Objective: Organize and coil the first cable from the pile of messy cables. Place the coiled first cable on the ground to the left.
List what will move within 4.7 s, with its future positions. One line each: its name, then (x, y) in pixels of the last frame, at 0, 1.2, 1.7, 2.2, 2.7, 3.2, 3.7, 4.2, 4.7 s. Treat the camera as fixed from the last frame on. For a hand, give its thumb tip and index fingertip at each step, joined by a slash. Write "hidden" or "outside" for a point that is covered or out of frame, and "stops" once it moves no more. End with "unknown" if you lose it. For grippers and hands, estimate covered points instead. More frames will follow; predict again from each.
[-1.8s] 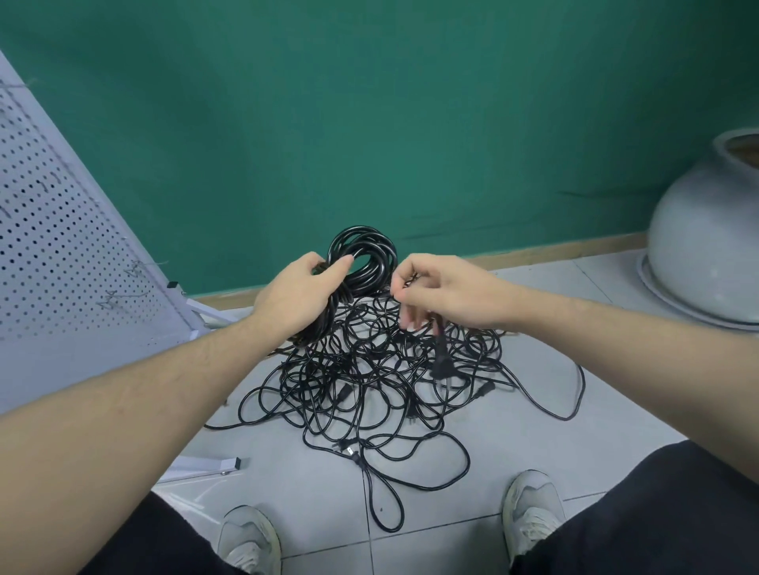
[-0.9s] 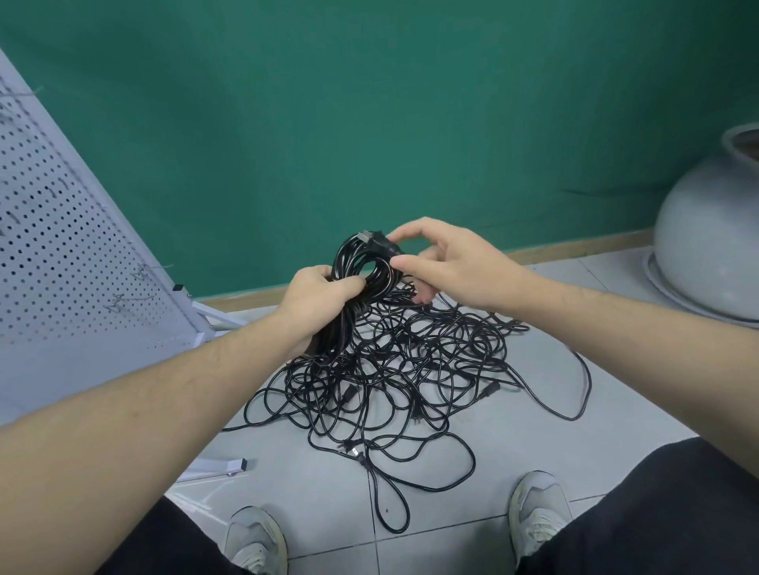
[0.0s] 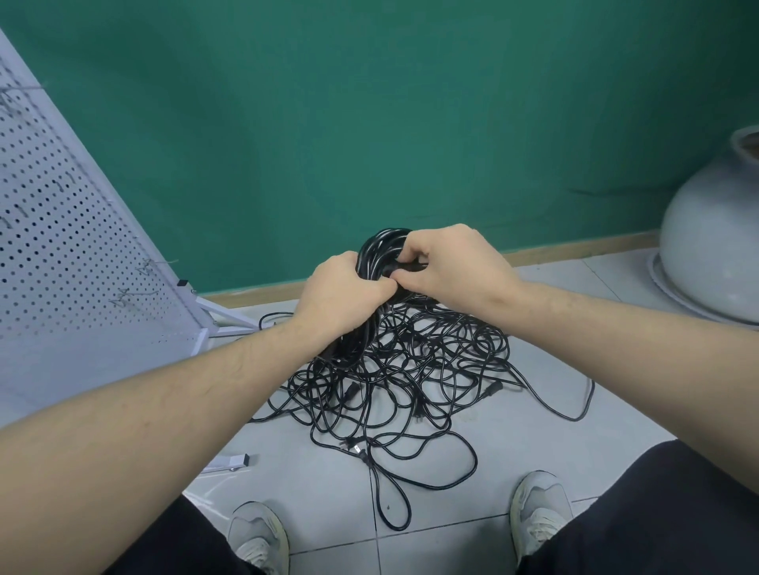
coiled black power cable: (371, 285) (389, 298) (381, 287) (366, 277) (345, 280) (341, 302) (273, 339) (210, 368) (192, 386)
loose black power cable: hidden hidden hidden hidden hidden hidden hidden (246, 382) (225, 396)
left hand: (389, 277)/(372, 286) (407, 297)/(407, 281) (390, 273)/(369, 282) (365, 258)/(360, 270) (334, 236)/(349, 259) (339, 277)/(343, 285) (276, 318)/(273, 318) (203, 352)/(197, 349) (184, 370)/(180, 361)
right hand: (394, 269)/(402, 266) (404, 285)/(399, 255) (427, 288)/(400, 245) (396, 328)/(388, 324) (379, 255)/(365, 262) (360, 257)/(353, 263) (306, 308)/(310, 298) (255, 378)/(249, 369) (226, 395)/(233, 397)

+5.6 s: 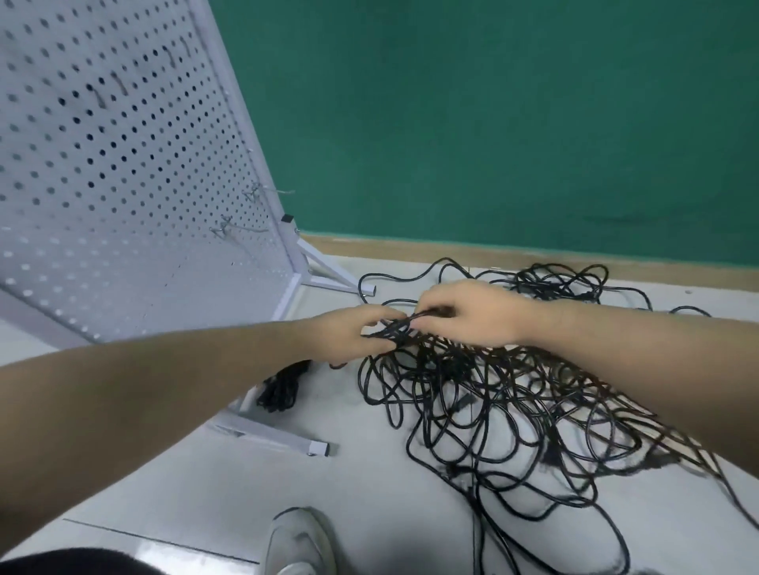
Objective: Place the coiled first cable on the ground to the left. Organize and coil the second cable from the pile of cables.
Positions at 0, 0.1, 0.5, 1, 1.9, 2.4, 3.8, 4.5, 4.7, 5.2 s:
loose black power cable: (409, 319) (425, 310) (563, 300) (672, 240) outside outside outside outside outside outside
tangled pile of black cables: (492, 385) (500, 387) (586, 436) (647, 474) (692, 491) (717, 542) outside outside outside outside
left hand: (392, 343)/(403, 311) (409, 339)/(423, 313) (540, 340)/(539, 351) (675, 162)/(693, 187) (745, 412)/(681, 420) outside outside outside outside outside/(758, 465)
right hand: (411, 321)/(416, 327) (436, 309)/(451, 319) (611, 270)/(657, 299) (652, 343)/(624, 318) outside outside/(757, 424) outside outside outside outside

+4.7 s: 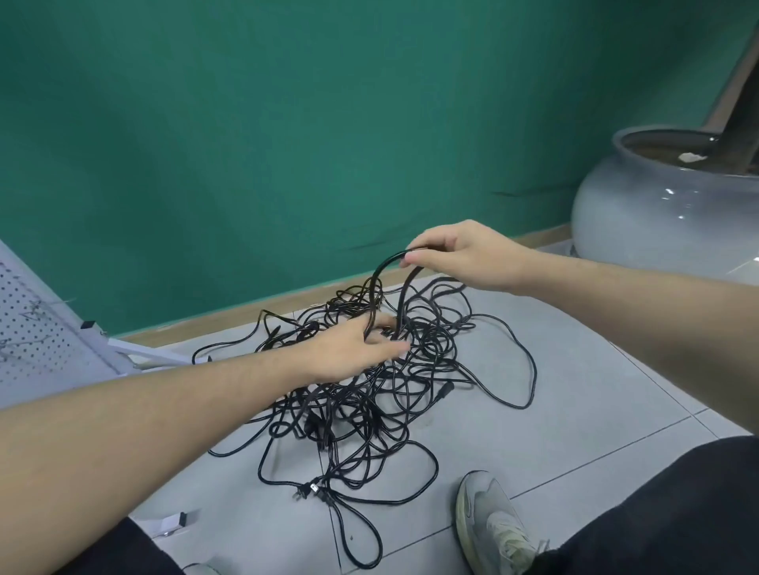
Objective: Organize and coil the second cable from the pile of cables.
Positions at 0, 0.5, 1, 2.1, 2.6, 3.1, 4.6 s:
loose black power cable: (401, 261) (438, 307) (423, 281) (415, 291) (433, 311) (444, 295) (432, 321)
tangled pile of black cables: (358, 382) (365, 376) (372, 380) (377, 387) (375, 393) (392, 385) (395, 387)
left hand: (412, 346)/(402, 336) (371, 330)/(367, 348) (413, 271)/(395, 260) (409, 314)/(406, 242) (415, 381)/(415, 375) (440, 306)/(423, 329) (432, 337)/(428, 346)
right hand: (406, 255)/(402, 266) (467, 279)/(471, 288) (410, 296)/(413, 297) (427, 312)/(411, 286) (416, 281)/(480, 277) (462, 288)/(447, 287) (442, 313)/(493, 308)

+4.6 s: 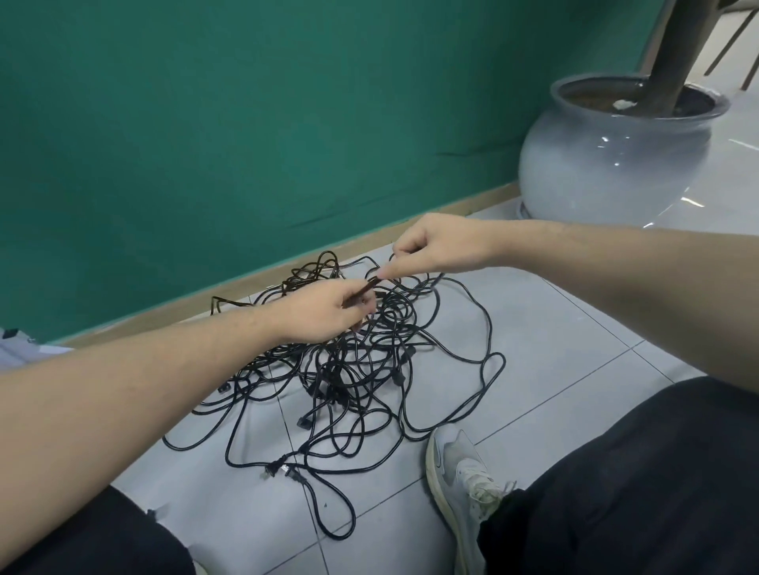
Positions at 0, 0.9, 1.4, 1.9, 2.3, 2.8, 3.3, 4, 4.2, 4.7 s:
loose black power cable: (369, 286) (363, 276) (404, 279) (400, 271) (382, 274) (404, 275) (392, 278) (401, 274) (390, 262) (369, 292)
left hand: (374, 303)/(371, 312) (361, 279)/(369, 241) (337, 309)/(338, 332) (366, 257)/(368, 220) (359, 314)/(346, 329) (340, 278)/(310, 298) (380, 303)/(361, 323) (351, 278)/(329, 301) (386, 258)/(367, 281) (346, 337)/(344, 339)
right hand: (374, 276)/(425, 266) (379, 280)/(380, 286) (440, 264)/(460, 267) (387, 259)/(386, 284) (402, 262)/(428, 260) (449, 283)/(457, 295) (380, 284)/(426, 273) (440, 287)/(443, 285) (398, 282)/(388, 281) (372, 290)/(411, 275)

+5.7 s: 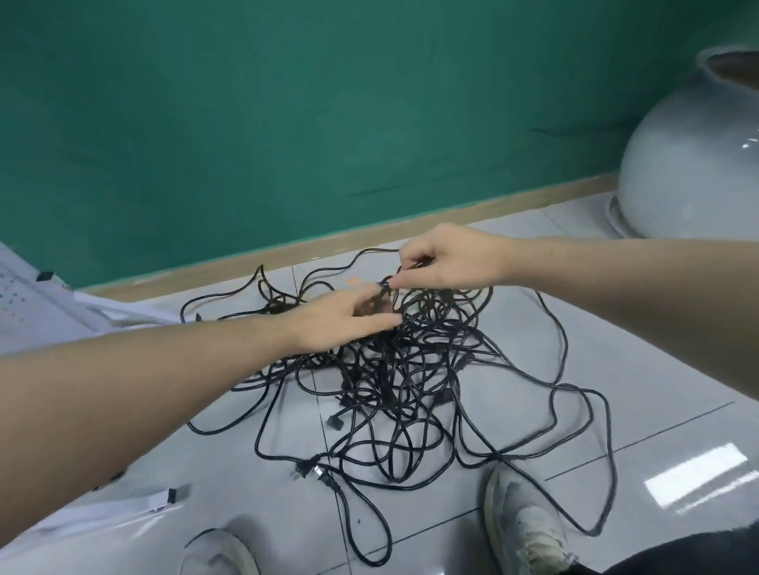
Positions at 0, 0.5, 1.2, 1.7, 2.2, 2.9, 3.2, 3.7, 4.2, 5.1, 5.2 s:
loose black power cable: (391, 280) (426, 274) (378, 304) (387, 268) (388, 264) (403, 297) (405, 309) (394, 244) (390, 276) (396, 275) (387, 265)
tangled pile of black cables: (379, 370) (386, 342) (378, 348) (370, 334) (378, 335) (373, 336) (372, 340) (378, 336) (376, 335) (367, 332) (372, 324)
left hand: (400, 318)/(390, 313) (379, 304)/(383, 300) (364, 310)/(371, 302) (351, 278)/(344, 278) (388, 294)/(390, 277) (379, 285)/(384, 285) (353, 282)/(368, 276) (384, 291)/(377, 302) (391, 281)/(383, 292) (334, 249)/(333, 239) (368, 264)/(376, 262)
right hand: (389, 283)/(425, 283) (437, 282)/(427, 270) (380, 304)/(392, 308) (388, 277)/(399, 284) (386, 265)/(406, 269) (407, 298)/(406, 304) (400, 313)/(408, 312) (399, 230)/(412, 246) (391, 276)/(384, 266) (395, 273)/(398, 283) (392, 256)/(394, 266)

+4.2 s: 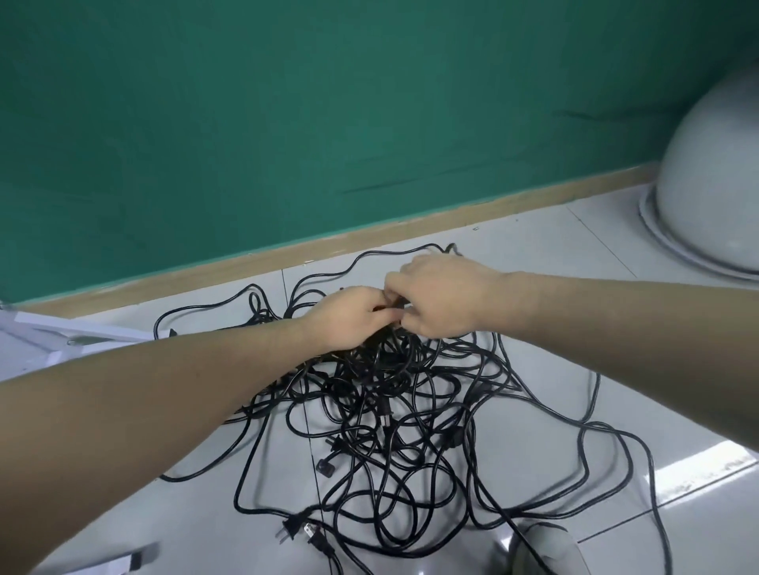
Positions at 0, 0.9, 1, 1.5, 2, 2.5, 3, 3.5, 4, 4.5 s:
loose black power cable: (397, 307) (407, 311) (395, 298) (427, 282) (373, 318) (414, 298) (405, 245) (413, 268) (400, 296) (420, 258)
left hand: (399, 310)/(389, 325) (328, 269)/(327, 254) (371, 296)/(380, 290) (371, 333)/(369, 323) (375, 319)/(368, 292) (365, 375)/(386, 359) (363, 321)/(357, 325) (363, 264)/(362, 295) (410, 270)/(387, 312) (350, 307)/(353, 318)
right hand: (399, 310)/(390, 294) (406, 310)/(409, 321) (403, 290)/(404, 302) (451, 266)/(447, 282) (357, 309)/(376, 315) (414, 289)/(427, 295) (423, 219)/(442, 225) (444, 272)/(443, 250) (395, 305)/(401, 306) (455, 222)/(498, 230)

